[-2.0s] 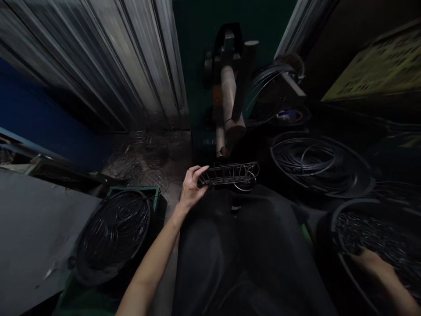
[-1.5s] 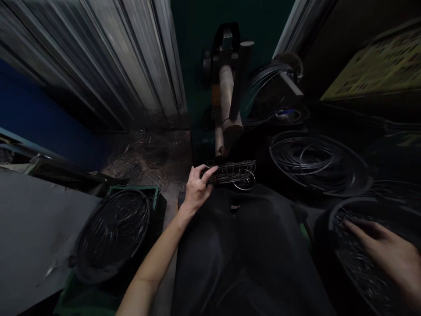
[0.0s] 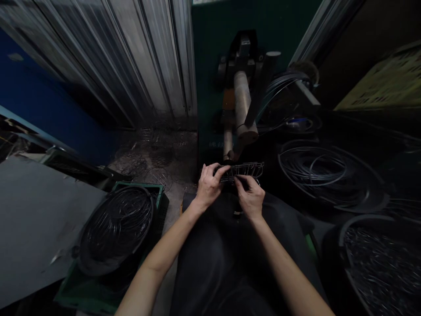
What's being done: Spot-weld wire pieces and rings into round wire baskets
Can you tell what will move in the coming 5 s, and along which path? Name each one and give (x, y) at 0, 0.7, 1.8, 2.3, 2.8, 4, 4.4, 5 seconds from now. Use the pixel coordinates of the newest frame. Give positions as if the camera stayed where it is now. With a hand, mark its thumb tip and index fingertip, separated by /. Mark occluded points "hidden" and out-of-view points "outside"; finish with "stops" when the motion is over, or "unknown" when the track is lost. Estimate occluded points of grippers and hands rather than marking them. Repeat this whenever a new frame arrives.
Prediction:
round wire basket: (236, 172) (235, 167) (231, 169) (231, 180) (232, 183) (271, 244) (258, 219) (255, 219)
small bent wire piece: hidden hidden hidden hidden hidden hidden (322, 280) (274, 227)
left hand: (221, 180)/(228, 166) (220, 174)/(227, 161) (213, 178)/(206, 163) (216, 194)/(224, 188) (227, 205)/(241, 208) outside (249, 237)/(254, 223) (245, 233)/(240, 208)
right hand: (236, 178)/(235, 178) (235, 174)/(235, 173) (357, 237)/(361, 237) (358, 270)/(368, 276) (377, 267)/(395, 278) outside (328, 281)/(326, 283) (277, 233)/(274, 227)

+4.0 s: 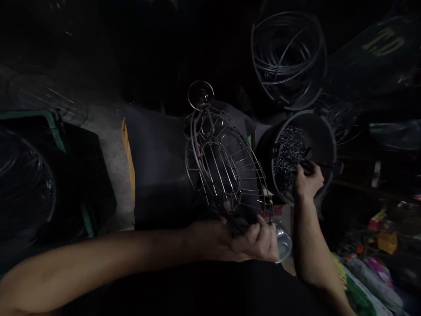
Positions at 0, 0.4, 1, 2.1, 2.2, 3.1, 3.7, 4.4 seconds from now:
round wire basket: (225, 167) (217, 144) (211, 145) (207, 136) (209, 135) (210, 130) (210, 130) (210, 110)
small bent wire piece: hidden (260, 179) (238, 150) (215, 145) (216, 144) (215, 139) (239, 137) (233, 129)
left hand: (256, 232)/(262, 234) (202, 171)/(211, 154) (195, 165)/(186, 132) (191, 157)/(180, 133) (192, 156)/(179, 132) (193, 151)/(180, 125) (190, 153)/(186, 121) (178, 135)/(181, 94)
right hand: (300, 166)/(304, 162) (267, 180)/(261, 178) (240, 158)/(236, 149) (219, 151)/(215, 149) (221, 147)/(216, 147) (226, 141)/(220, 142) (245, 142)/(239, 136) (242, 127)/(232, 132)

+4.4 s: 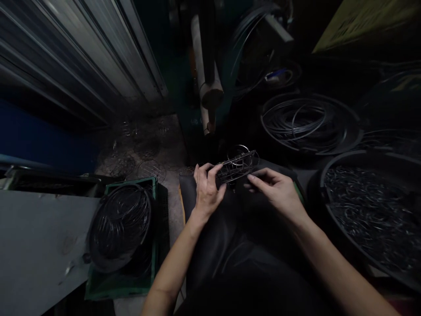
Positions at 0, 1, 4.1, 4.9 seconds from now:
round wire basket: (236, 169) (216, 149) (216, 139) (222, 166)
small bent wire piece: (247, 176) (220, 155) hidden hidden
left hand: (222, 182)/(221, 165) (209, 164)/(203, 150) (211, 153)/(199, 141) (203, 181)/(195, 160)
right hand: (247, 175)/(250, 178) (222, 155)/(222, 153) (222, 146)/(216, 141) (327, 198)/(342, 208)

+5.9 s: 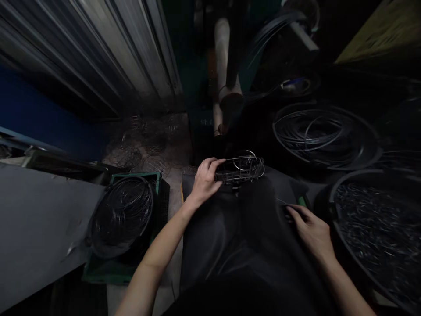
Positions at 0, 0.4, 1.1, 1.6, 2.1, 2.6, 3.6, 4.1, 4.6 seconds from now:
round wire basket: (233, 171) (225, 165) (221, 149) (220, 143) (220, 141) (220, 140) (231, 177) (233, 180) (230, 175)
small bent wire piece: (283, 204) (239, 168) (225, 153) (224, 148) (224, 146) (224, 146) hidden hidden hidden
left hand: (216, 179)/(224, 160) (216, 173)/(227, 157) (210, 160)/(219, 145) (211, 155)/(217, 140) (211, 152)/(216, 137) (211, 151)/(216, 136) (236, 180)/(249, 168) (225, 190)/(221, 168) (227, 182)/(226, 163)
right hand: (287, 206)/(286, 206) (241, 169)/(239, 170) (227, 154)/(227, 154) (226, 150)/(226, 149) (226, 148)/(225, 146) (226, 147)/(225, 146) (329, 218)/(351, 225) unknown

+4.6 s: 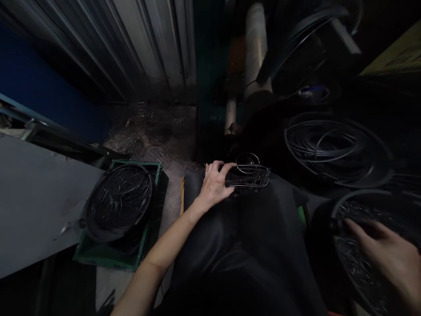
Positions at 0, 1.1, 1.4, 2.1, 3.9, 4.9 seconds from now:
round wire basket: (236, 176) (234, 153) (233, 146) (231, 140) (235, 186) (238, 174)
small bent wire piece: hidden (236, 157) (235, 150) (234, 147) hidden hidden
left hand: (231, 184)/(234, 164) (227, 165)/(231, 145) (226, 158)/(230, 139) (224, 152)/(229, 133) (238, 190)/(253, 179) (231, 182)/(238, 167)

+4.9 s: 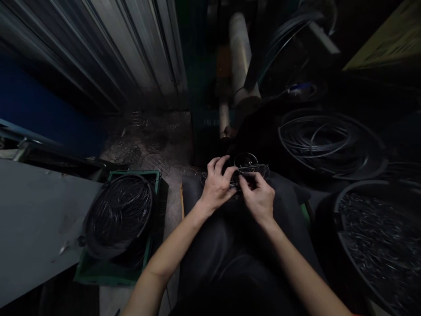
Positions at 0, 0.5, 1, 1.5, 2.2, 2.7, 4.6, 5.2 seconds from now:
round wire basket: (237, 176) (232, 155) (228, 145) (228, 141) (226, 140) (231, 150) (209, 210) (210, 211)
small bent wire piece: (239, 175) (235, 156) (230, 152) (231, 148) (232, 145) hidden hidden hidden
left hand: (231, 184)/(237, 168) (226, 164)/(227, 149) (223, 156)/(222, 140) (224, 151)/(223, 136) (225, 148)/(224, 137) (224, 162)/(226, 147) (170, 217)/(166, 200) (171, 220)/(168, 202)
right hand: (241, 175)/(242, 176) (236, 156)/(237, 158) (232, 149)/(234, 150) (233, 146)/(235, 146) (234, 148)/(231, 149) (288, 176)/(290, 169) (254, 182)/(253, 181) (235, 180)/(236, 182)

